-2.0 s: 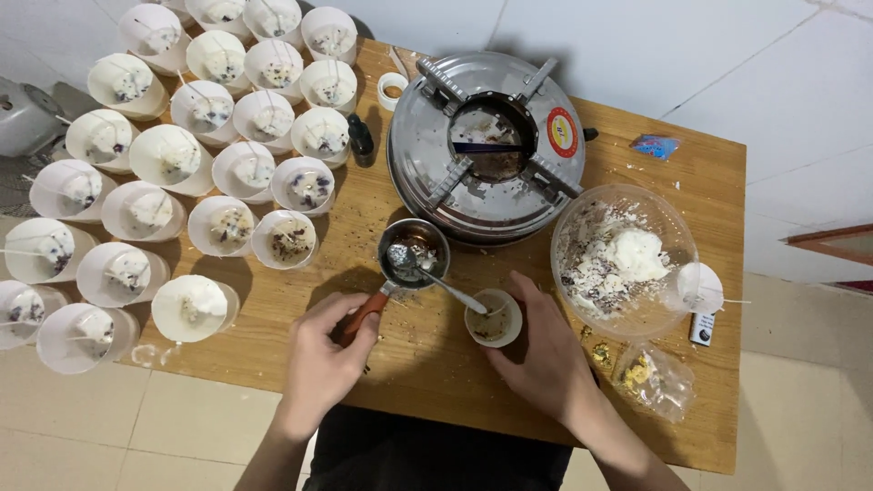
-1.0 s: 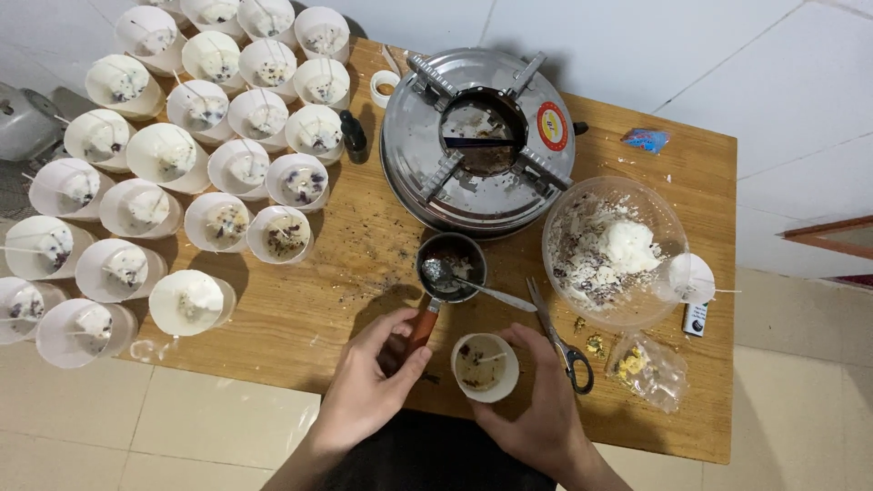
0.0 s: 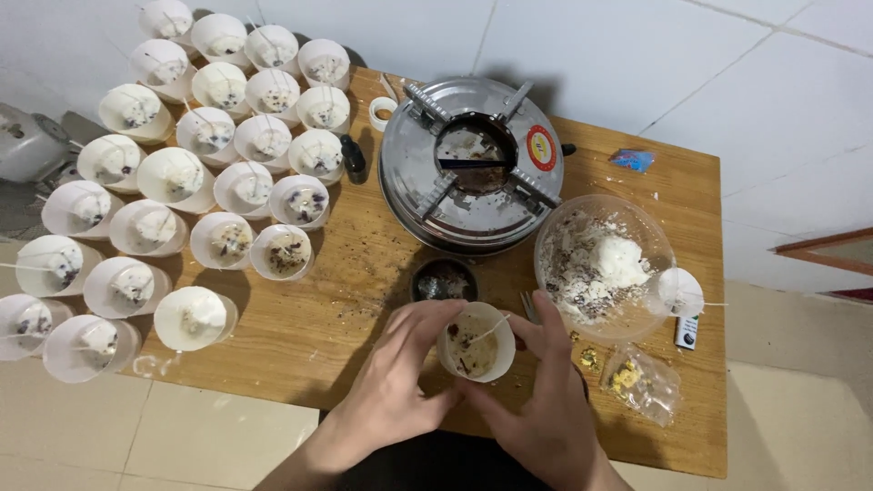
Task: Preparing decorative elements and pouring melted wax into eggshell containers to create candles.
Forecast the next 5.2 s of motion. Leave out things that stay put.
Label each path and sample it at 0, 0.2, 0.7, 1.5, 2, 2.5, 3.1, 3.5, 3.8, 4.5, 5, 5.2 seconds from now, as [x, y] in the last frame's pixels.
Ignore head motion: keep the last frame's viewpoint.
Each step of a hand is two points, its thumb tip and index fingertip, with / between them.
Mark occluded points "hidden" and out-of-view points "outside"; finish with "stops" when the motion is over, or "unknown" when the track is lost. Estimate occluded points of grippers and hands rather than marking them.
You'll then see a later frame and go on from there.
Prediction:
small steel saucepan with wooden handle: [443, 286] [443, 286] [443, 286] [443, 286] [443, 286] [443, 286] [438, 283] [432, 283] [434, 284] [432, 287] [417, 278] [394, 271]
metal spoon: [468, 311] [470, 314] [470, 314] [470, 314] [470, 314] [470, 314] [460, 295] [452, 309] [454, 306] [454, 300] [424, 305] [398, 305]
white paper cup holding an eggshell candle: [476, 342] [418, 329] [280, 314] [269, 309] stops
left hand: [461, 379]/[457, 306] [421, 362]/[398, 301] [317, 326]/[239, 311] [301, 319]/[228, 316] [321, 339]/[236, 333] [430, 362]/[402, 338] [417, 355]/[407, 365] [412, 354]/[411, 353] [415, 353]/[414, 349] [414, 354]/[415, 349] [404, 347]/[404, 359] [388, 337]/[396, 348]
right hand: [462, 389]/[541, 294] [465, 399]/[547, 303] [481, 399]/[557, 320] [494, 395]/[566, 320] [564, 371]/[650, 311] [499, 363]/[524, 311] [490, 326]/[477, 307] [499, 335]/[479, 326] [495, 327]/[481, 316] [493, 326]/[480, 316] [436, 351]/[424, 340] [437, 352]/[422, 337]

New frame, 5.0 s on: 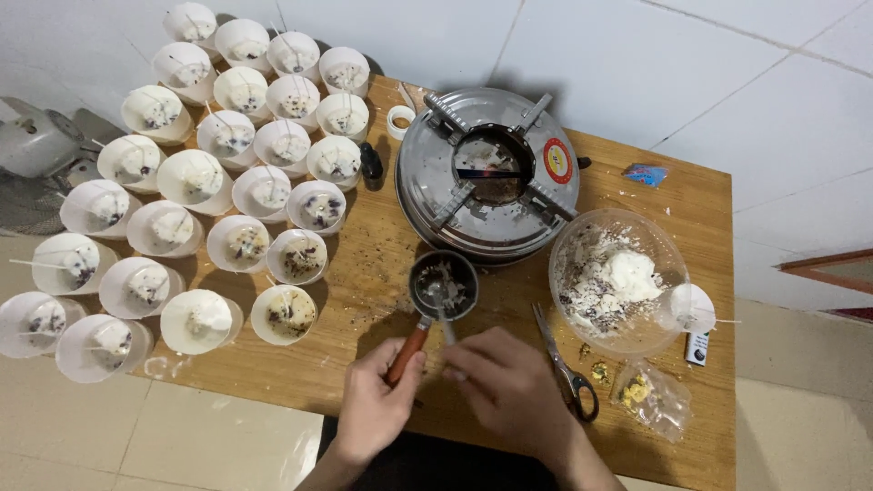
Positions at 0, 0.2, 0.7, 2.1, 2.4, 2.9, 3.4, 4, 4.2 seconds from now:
small steel saucepan with wooden handle: [442, 289] [422, 281] [405, 267] [402, 266] [400, 265] [398, 267] [400, 264] [455, 203] [513, 172]
metal spoon: [442, 315] [416, 314] [416, 314] [416, 314] [416, 314] [416, 314] [416, 314] [447, 256] [486, 219]
black dropper cap: [366, 149] [366, 149] [360, 125] [431, 250] [425, 236] [378, 146] [374, 158] stops
left hand: [420, 357]/[420, 369] [405, 346]/[412, 358] [396, 340]/[402, 342] [398, 337]/[405, 336] [399, 337]/[404, 337] [396, 337]/[400, 338] [396, 338]/[401, 336] [431, 299]/[437, 289] [472, 268]/[478, 263]
right hand: [456, 363]/[445, 351] [460, 364]/[445, 349] [387, 161]/[363, 147] [441, 242]/[432, 243] [428, 234]/[421, 226] [387, 139]/[376, 137] [412, 171]/[395, 150] [481, 328]/[471, 299] [511, 284]/[500, 267]

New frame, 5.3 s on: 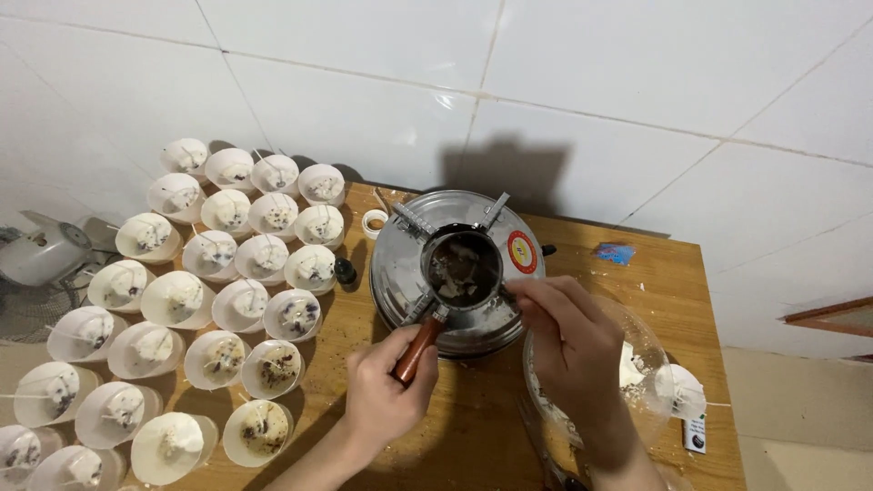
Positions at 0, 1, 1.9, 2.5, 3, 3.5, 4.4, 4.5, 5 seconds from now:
metal spoon: [492, 282] [480, 272] [503, 291] [504, 290] [485, 297] [486, 299] [471, 298] [491, 288] [455, 305]
right hand: [524, 302]/[509, 291] [516, 302]/[499, 294] [549, 300]/[531, 297] [541, 308]/[523, 304] [512, 324]/[498, 329] [516, 314]/[494, 315] [515, 323]/[492, 319] [524, 321]/[506, 313] [482, 356]/[470, 347]

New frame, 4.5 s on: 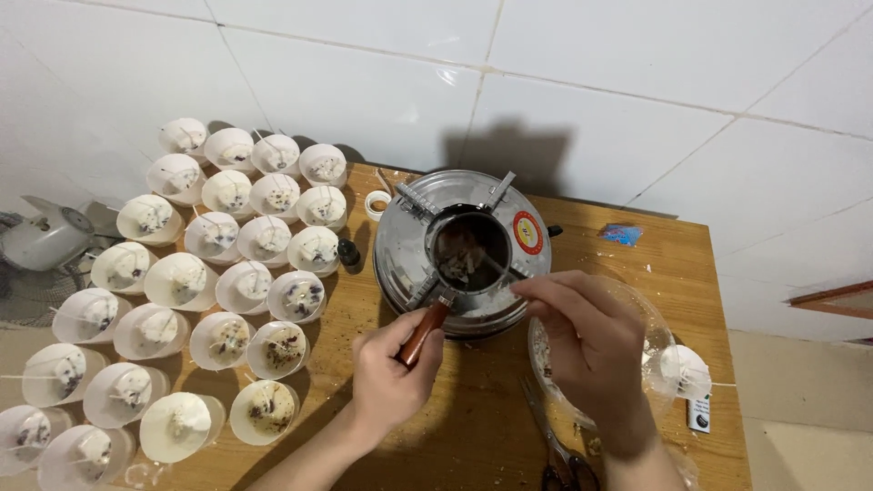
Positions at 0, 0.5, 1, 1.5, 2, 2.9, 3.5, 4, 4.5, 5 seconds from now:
metal spoon: [496, 267] [460, 285] [510, 266] [486, 285] [497, 266] [504, 263] [498, 280] [509, 270] [497, 262] [505, 277]
right hand: [531, 300]/[512, 291] [488, 334]/[476, 326] [567, 276]/[539, 280] [529, 308]/[511, 306] [537, 295]/[518, 297] [551, 286]/[530, 289] [521, 312]/[512, 310] [553, 280]/[529, 287] [539, 295]/[514, 295] [528, 299]/[519, 303]

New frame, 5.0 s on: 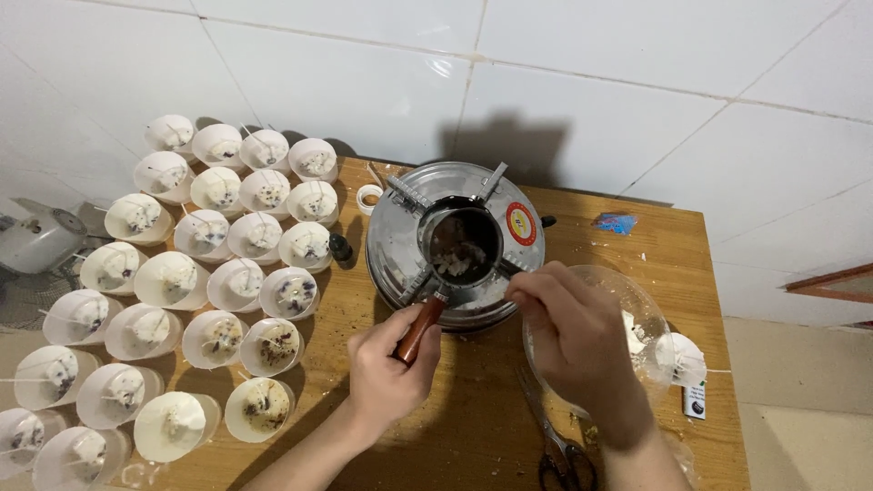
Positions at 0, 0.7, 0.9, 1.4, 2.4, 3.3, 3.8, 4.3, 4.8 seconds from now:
metal spoon: [495, 269] [510, 254] [504, 247] [497, 259] [464, 285] [519, 253] [462, 283] [500, 257] [496, 273]
right hand: [519, 290]/[510, 295] [556, 274]/[533, 282] [547, 274]/[522, 273] [540, 278]/[520, 283] [481, 323]/[478, 328] [571, 256]/[546, 273] [489, 313]/[479, 330] [556, 257]/[535, 274] [533, 292]/[520, 302]

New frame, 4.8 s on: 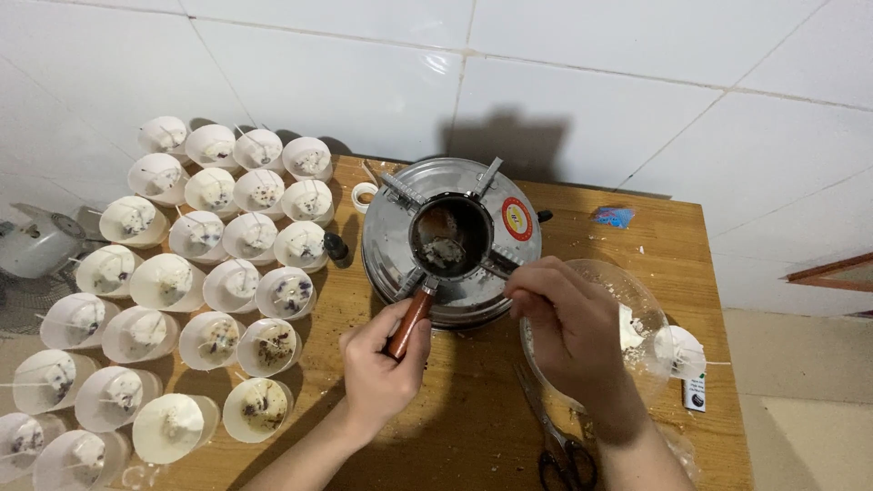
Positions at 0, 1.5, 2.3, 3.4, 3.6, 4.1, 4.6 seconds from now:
metal spoon: [487, 269] [479, 249] [491, 249] [488, 249] [485, 245] stops
right hand: [524, 287]/[512, 298] [522, 283]/[497, 281] [539, 264]/[517, 270] [545, 267]/[519, 274] stops

